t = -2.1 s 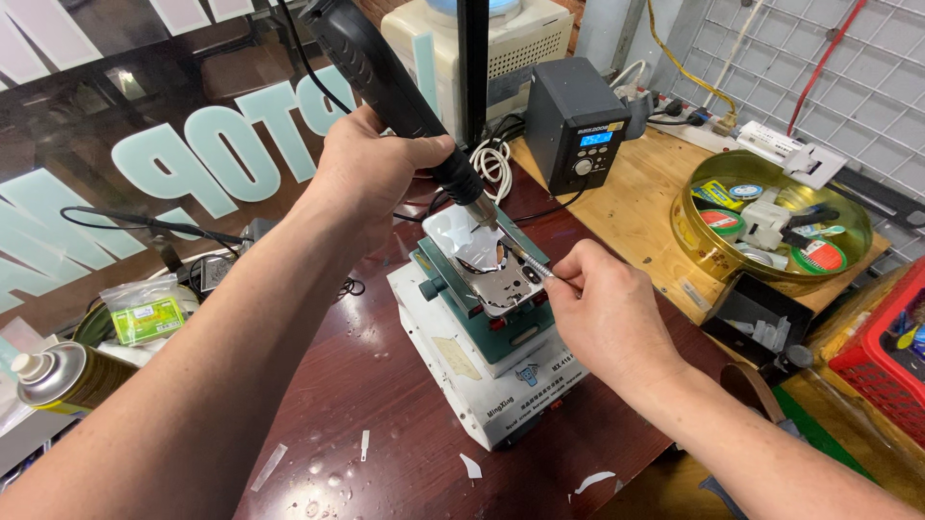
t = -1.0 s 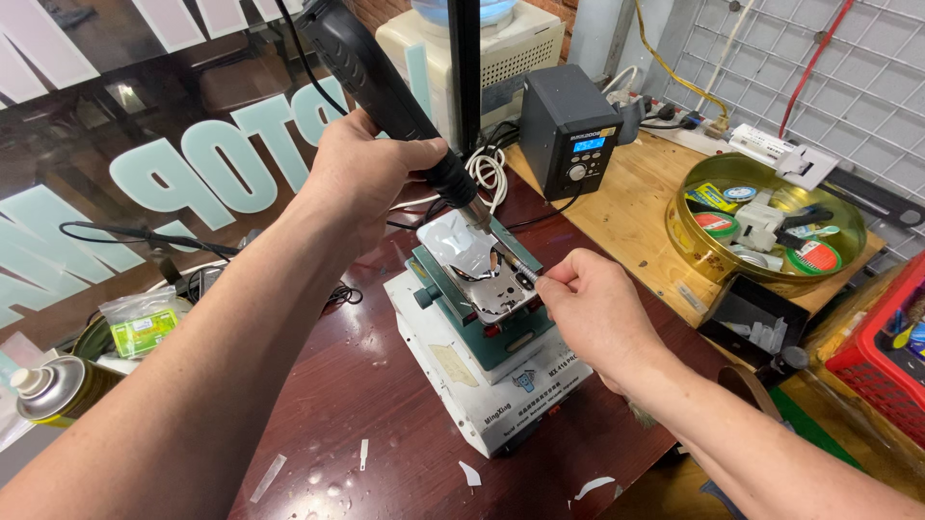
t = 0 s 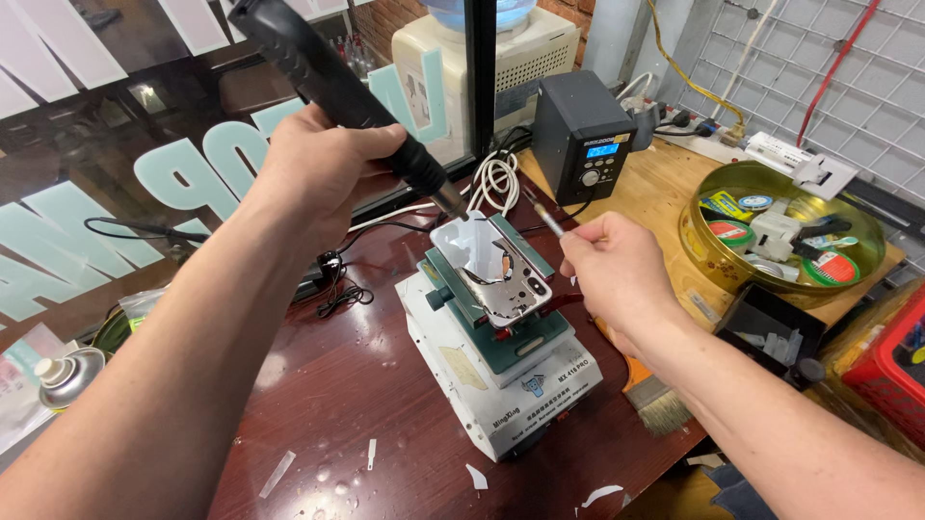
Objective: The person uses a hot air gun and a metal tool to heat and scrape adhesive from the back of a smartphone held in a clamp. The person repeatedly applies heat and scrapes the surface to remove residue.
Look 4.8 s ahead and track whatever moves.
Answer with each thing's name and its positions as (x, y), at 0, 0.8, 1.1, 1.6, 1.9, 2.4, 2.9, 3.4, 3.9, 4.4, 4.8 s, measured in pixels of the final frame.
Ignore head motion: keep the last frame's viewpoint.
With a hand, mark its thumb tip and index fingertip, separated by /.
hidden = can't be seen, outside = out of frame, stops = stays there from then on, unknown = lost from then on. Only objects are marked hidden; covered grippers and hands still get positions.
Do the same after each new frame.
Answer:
black hot air gun: (347, 101) (344, 116) (371, 118) (379, 111) (383, 112) (379, 104) (342, 103) (319, 114) (338, 113) (357, 112) (354, 112)
metal scraper tool: (549, 221) (523, 256) (522, 256) (523, 255) (522, 254) (518, 254) (543, 245) (545, 223) (519, 249) stops
left hand: (394, 126)/(385, 121) (395, 137)/(385, 131) (421, 145)/(412, 135) (431, 143)/(420, 131) (434, 143)/(423, 128) (431, 139)/(420, 121) (394, 128)/(383, 122) (372, 138)/(364, 134) (389, 135)/(380, 132) (406, 135)/(399, 130) (405, 136)/(395, 128)
right hand: (562, 241)/(565, 248) (550, 264)/(554, 269) (544, 267)/(552, 270) (541, 268)/(556, 268) (538, 266)/(550, 267) (540, 269)/(550, 270) (563, 246)/(561, 254) (558, 245)/(565, 251) (539, 257)/(546, 263) stops

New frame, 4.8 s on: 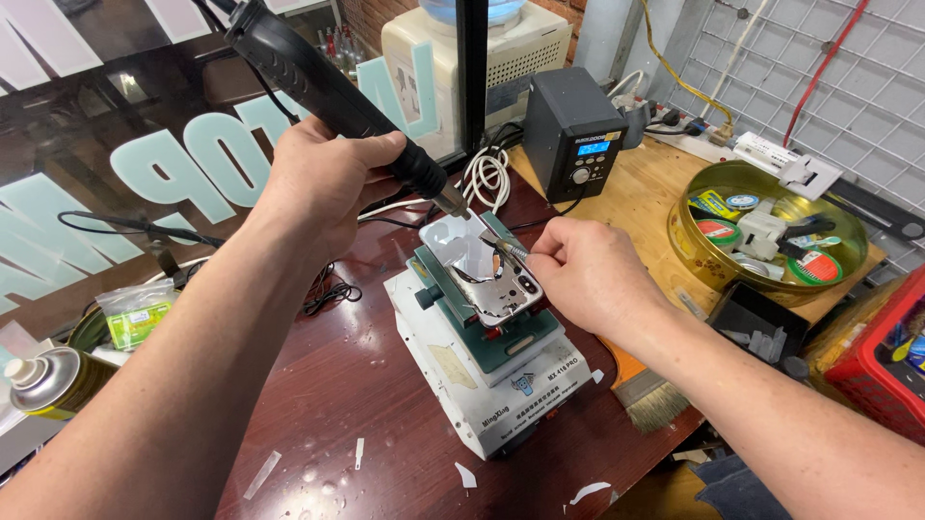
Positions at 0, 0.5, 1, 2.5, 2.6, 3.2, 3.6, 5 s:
black hot air gun: (344, 110) (351, 111) (361, 109) (368, 108) (367, 107) (366, 103) (369, 109) (372, 109)
left hand: (396, 134)/(386, 126) (402, 139)/(394, 131) (412, 140)/(404, 126) (417, 141)/(408, 126) (418, 140)/(407, 125) (414, 135)/(404, 123) (418, 141)/(409, 124) (422, 141)/(409, 126)

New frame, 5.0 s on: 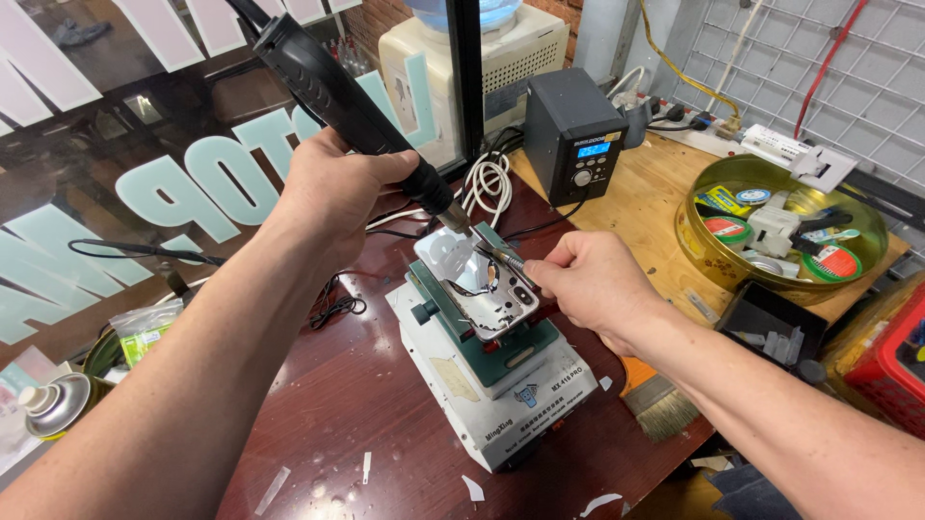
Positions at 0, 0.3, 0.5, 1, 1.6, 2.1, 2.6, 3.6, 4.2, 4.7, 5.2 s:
black hot air gun: (361, 124) (363, 123) (360, 120) (356, 123) (340, 121) (343, 129) (359, 138) (368, 127) (368, 131) (364, 127) (356, 128)
left hand: (413, 154)/(400, 140) (411, 154)/(400, 140) (409, 151)/(399, 139) (406, 151)/(397, 139) (395, 150)/(384, 138) (397, 155)/(383, 144) (408, 157)/(393, 148) (414, 148)/(399, 143) (415, 150)/(404, 139) (415, 158)/(404, 147) (408, 155)/(397, 137)

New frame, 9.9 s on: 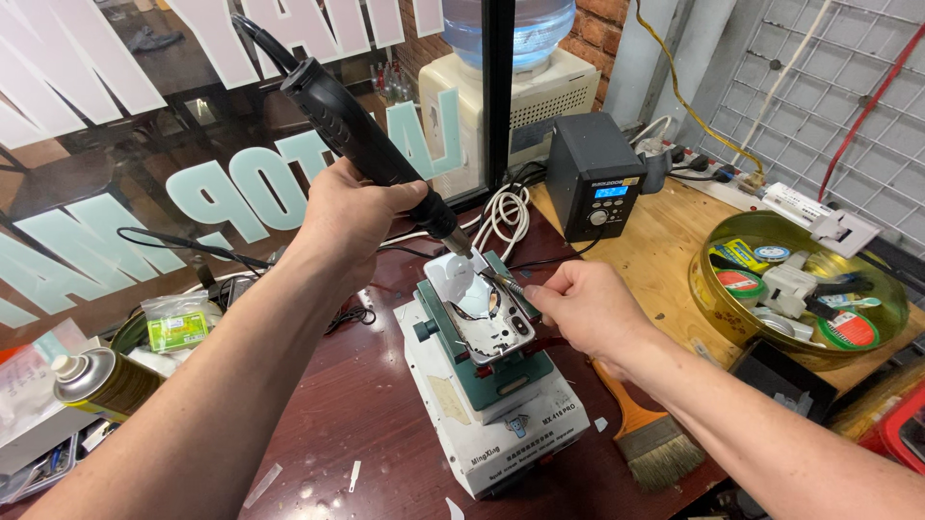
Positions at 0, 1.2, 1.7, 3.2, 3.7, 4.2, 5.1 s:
black hot air gun: (376, 155) (363, 160) (374, 149) (377, 143) (318, 154) (317, 166) (256, 326)
metal scraper tool: (509, 285) (513, 279) (514, 280) (515, 273) (508, 277) (506, 254) (581, 302)
left hand: (421, 185)/(411, 173) (409, 188)/(398, 175) (421, 176)/(408, 162) (425, 175)/(414, 163) (371, 178)/(360, 173) (365, 184)/(354, 178) (292, 338)/(287, 337)
right hand: (524, 289)/(535, 303) (534, 288)/(553, 294) (534, 289)/(550, 297) (533, 285)/(547, 294) (531, 289)/(550, 290) (522, 262)/(532, 271) (581, 333)/(589, 330)

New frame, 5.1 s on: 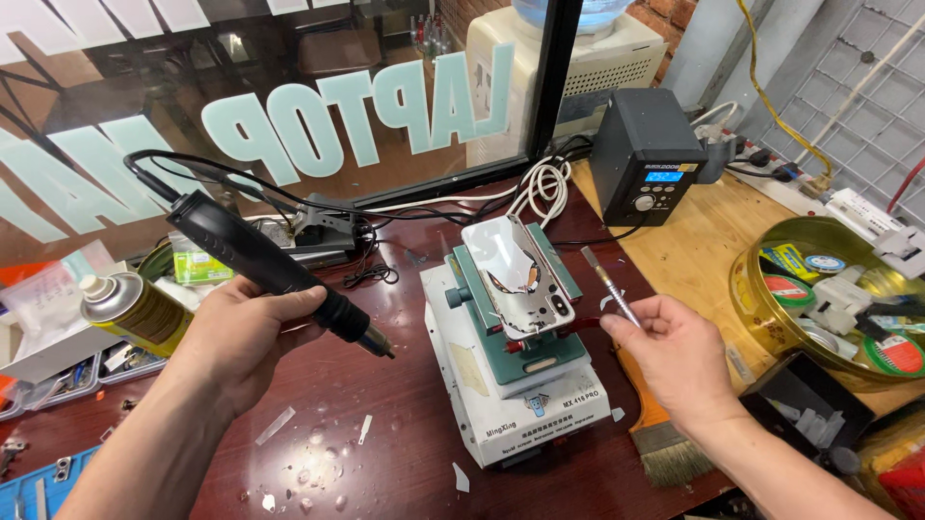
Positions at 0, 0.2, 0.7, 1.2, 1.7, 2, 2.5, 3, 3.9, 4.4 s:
black hot air gun: (280, 274) (273, 286) (256, 348) (253, 353) (271, 309) (272, 297) (264, 287) (278, 292) (418, 160) (442, 158)
metal scraper tool: (613, 290) (596, 276) (541, 185) (588, 230) (617, 275) (604, 291) (621, 290) (606, 305) (585, 328) (570, 326)
left hand: (315, 291)/(310, 288) (311, 303)/(308, 300) (304, 362)/(294, 357) (299, 369)/(288, 362) (312, 332)/(305, 323) (309, 319)/(301, 309) (303, 314)/(298, 305) (312, 318)/(305, 311) (463, 193)/(454, 178) (478, 188)/(476, 180)
right hand: (609, 322)/(617, 320) (592, 303)/(600, 311) (544, 212)/(539, 220) (577, 254)/(581, 270) (586, 298)/(584, 307) (579, 318)/(572, 311) (581, 318)/(592, 327) (580, 331)/(607, 348) (596, 359)/(590, 335) (572, 346)/(572, 333)

